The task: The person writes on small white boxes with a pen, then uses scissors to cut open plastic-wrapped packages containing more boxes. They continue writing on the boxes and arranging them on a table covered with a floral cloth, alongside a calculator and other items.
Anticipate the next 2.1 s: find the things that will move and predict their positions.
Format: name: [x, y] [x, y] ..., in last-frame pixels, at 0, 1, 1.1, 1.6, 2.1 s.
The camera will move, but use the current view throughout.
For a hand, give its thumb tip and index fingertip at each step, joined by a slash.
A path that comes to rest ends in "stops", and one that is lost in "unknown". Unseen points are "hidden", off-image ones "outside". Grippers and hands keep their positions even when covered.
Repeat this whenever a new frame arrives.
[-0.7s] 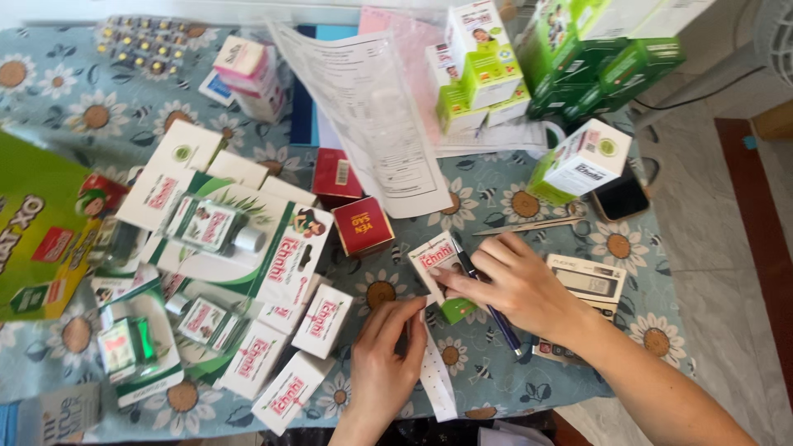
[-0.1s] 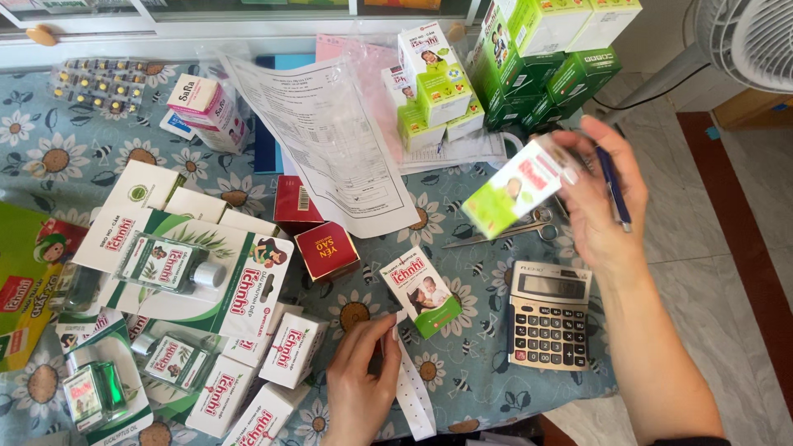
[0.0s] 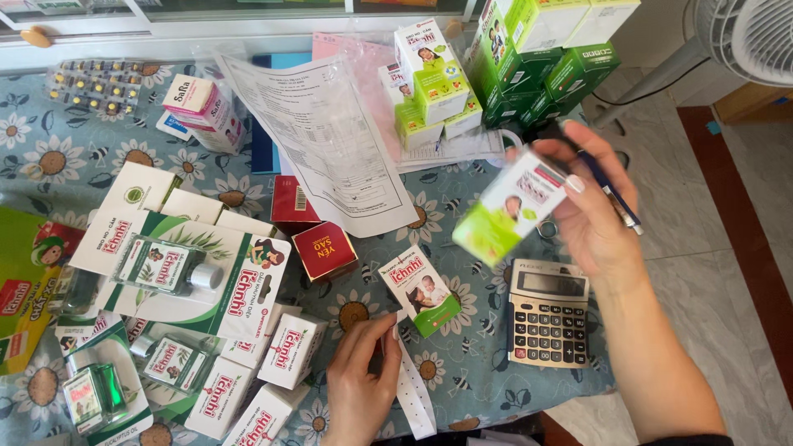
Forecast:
white and lime-green Ichnhi box: [512, 208] [482, 273] [471, 280] [462, 269] [468, 281]
dark blue pen: [606, 186] [519, 233] [505, 243] [499, 235] [494, 249]
left hand: [391, 337]/[389, 318] [363, 438]/[341, 402] outside/[322, 413] outside [236, 301]/[230, 203]
right hand: [576, 181]/[569, 130] [477, 212]/[463, 212] [463, 223]/[449, 223] [459, 215]/[448, 214] [462, 230]/[448, 227]

